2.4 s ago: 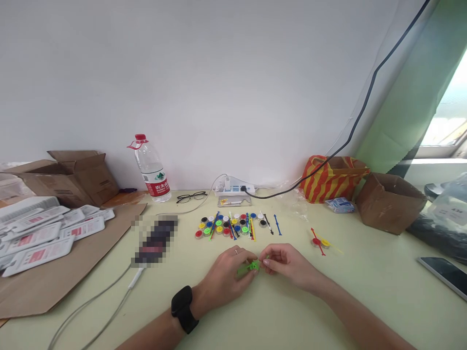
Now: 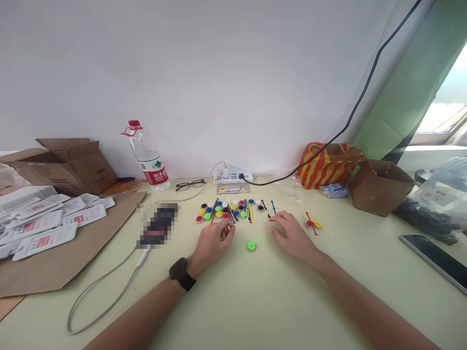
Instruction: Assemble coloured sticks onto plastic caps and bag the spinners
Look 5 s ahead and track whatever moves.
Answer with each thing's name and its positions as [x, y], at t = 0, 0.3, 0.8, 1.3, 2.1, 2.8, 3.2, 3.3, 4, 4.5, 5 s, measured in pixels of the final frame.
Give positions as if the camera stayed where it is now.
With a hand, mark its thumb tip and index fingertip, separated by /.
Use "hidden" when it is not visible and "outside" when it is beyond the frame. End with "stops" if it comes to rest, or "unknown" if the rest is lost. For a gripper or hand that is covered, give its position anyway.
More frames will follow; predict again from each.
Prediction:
green spinner (cap with stick): [251, 246] [251, 246] [251, 246] [251, 246] [251, 246] [251, 246] [251, 246] [251, 246] [251, 246] [251, 248] [263, 230]
black stick: [266, 209] [265, 208] [272, 217] [274, 217] [268, 210] [268, 211] [265, 220] [265, 216] [266, 229] [256, 232] [250, 232]
black cap: [260, 207] [260, 207] [260, 207] [260, 207] [260, 207] [260, 207] [255, 217] [255, 217] [257, 242] stops
left hand: [234, 229]/[233, 234] [233, 232]/[235, 238] [233, 228]/[234, 235] [234, 231]/[234, 237] [234, 233]/[235, 238] [234, 233]/[235, 238] [233, 233]/[236, 237] [234, 233]/[236, 238] [236, 230]/[237, 237] [254, 260]/[260, 237] [248, 252]/[259, 236]
right hand: [274, 228]/[269, 224] [271, 234]/[264, 226] [272, 233]/[268, 229] [282, 226]/[273, 226] [274, 227]/[267, 217] [273, 226]/[268, 220] [275, 223]/[273, 230] [275, 222]/[272, 226] [275, 219]/[278, 234] [261, 253]/[258, 251] [273, 230]/[269, 236]

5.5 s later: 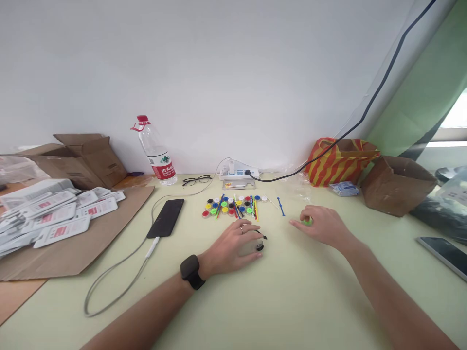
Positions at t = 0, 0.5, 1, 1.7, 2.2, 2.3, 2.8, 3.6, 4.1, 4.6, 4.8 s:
black stick: [259, 233] [252, 227] [269, 239] [264, 223] [260, 233] [260, 236] stops
left hand: [261, 258]/[267, 243] [256, 248]/[257, 245] [257, 250]/[262, 244] [253, 239]/[259, 229] [252, 236]/[258, 237] [252, 237]/[258, 240] [252, 239]/[261, 241] [249, 237]/[257, 237] [249, 238]/[256, 239] [252, 245]/[262, 240] [253, 246]/[262, 242]
right hand: [295, 220]/[306, 226] [269, 251]/[258, 243] [271, 243]/[260, 239] [275, 229]/[269, 232] [271, 237]/[265, 241] [272, 239]/[266, 244] [273, 238]/[267, 245] [273, 239]/[261, 244] [271, 241]/[263, 246] stops

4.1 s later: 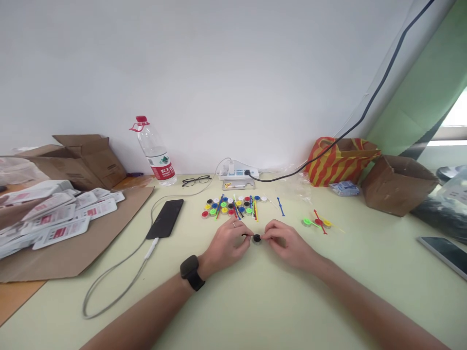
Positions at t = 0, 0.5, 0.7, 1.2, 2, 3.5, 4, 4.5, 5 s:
blue stick: [280, 206] [280, 206] [280, 206] [280, 206] [280, 206] [276, 214] [272, 204] [266, 201] [263, 199]
left hand: [248, 237]/[255, 238] [251, 244]/[261, 240] [253, 246]/[261, 242] [255, 244]/[259, 230] [238, 219]/[243, 227] [242, 222]/[246, 231] [243, 222]/[247, 232] [241, 219]/[244, 231] [240, 218]/[244, 230]
right hand: [271, 240]/[263, 245] [270, 243]/[264, 246] [269, 240]/[263, 245] [273, 226]/[269, 215] [280, 225]/[278, 223] [288, 221]/[287, 226] [284, 218]/[275, 216] [271, 221]/[267, 207] [269, 216]/[262, 205]

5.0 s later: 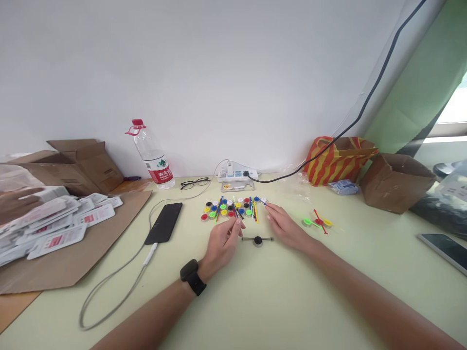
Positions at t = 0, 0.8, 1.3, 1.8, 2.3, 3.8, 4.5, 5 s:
black stick: [258, 239] [258, 239] [258, 239] [263, 242] [260, 241] hidden [309, 228] [309, 228]
black cap: [258, 240] [258, 240] [258, 240] [260, 241] [259, 241] hidden [308, 229] [308, 229]
blue stick: [263, 201] [266, 204] [267, 217] [262, 233] [253, 234] [272, 209] [251, 225] [256, 234]
blue cap: [257, 199] [259, 201] [259, 217] [254, 234] [241, 239] [260, 241] stops
left hand: [240, 222]/[244, 234] [241, 224]/[245, 235] [244, 226]/[245, 238] [255, 243]/[256, 248] [250, 238]/[252, 233] unknown
right hand: [269, 218]/[262, 207] [269, 219]/[264, 211] [276, 216]/[284, 229] [269, 230]/[281, 243] [261, 245]/[264, 247] [291, 221]/[280, 225] [267, 237]/[260, 242] [271, 233]/[265, 234]

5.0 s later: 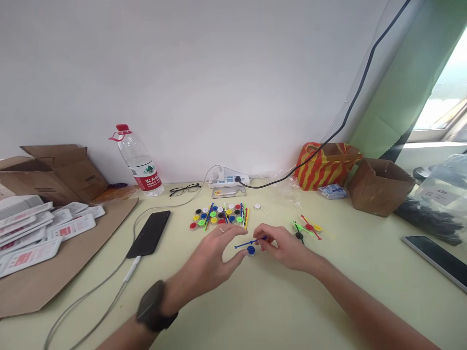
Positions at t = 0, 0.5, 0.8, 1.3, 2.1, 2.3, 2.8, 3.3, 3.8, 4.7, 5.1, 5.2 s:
left hand: [245, 252]/[250, 235] [244, 248]/[254, 246] [244, 250]/[255, 251] [242, 251]/[251, 252] [235, 237]/[239, 226] [232, 233]/[235, 226] [231, 231]/[235, 227] [231, 231]/[235, 228] [232, 232]/[236, 230] stops
right hand: [262, 242]/[256, 243] [263, 246]/[258, 253] [265, 248]/[260, 256] [263, 245]/[258, 256] [268, 222]/[265, 233] [272, 216]/[272, 224] [271, 229]/[270, 228] [274, 221]/[283, 232] [272, 229]/[276, 231] [268, 227]/[267, 220] [268, 226]/[267, 224] [269, 223]/[270, 225]

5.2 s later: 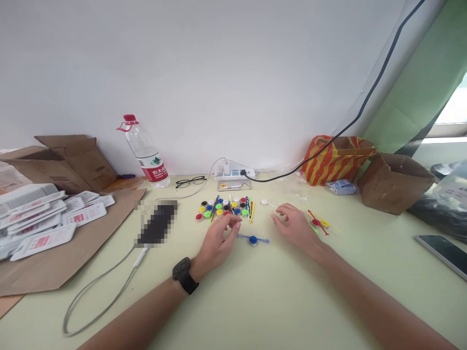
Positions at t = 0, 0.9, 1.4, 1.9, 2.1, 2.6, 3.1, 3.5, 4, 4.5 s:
white stick: [271, 205] [271, 219] [256, 236] [254, 232] [254, 237] [260, 236] [259, 219] [256, 229] [253, 235] [239, 224]
white cap: [264, 202] [263, 222] stops
left hand: [238, 225]/[241, 224] [239, 226]/[242, 226] [240, 226]/[242, 225] [237, 223]/[243, 225] [236, 223]/[243, 225] [241, 227]/[244, 227] [239, 226]/[244, 222] [239, 226]/[245, 225] [249, 238]/[254, 238] [248, 231]/[240, 218]
right hand: [274, 217]/[275, 218] [278, 212]/[294, 226] [266, 229]/[283, 242] [265, 233]/[278, 246] [266, 232]/[280, 244] [268, 226]/[284, 237] [268, 222]/[261, 221] [267, 222]/[257, 219] [262, 233]/[249, 222] [265, 228]/[257, 217]

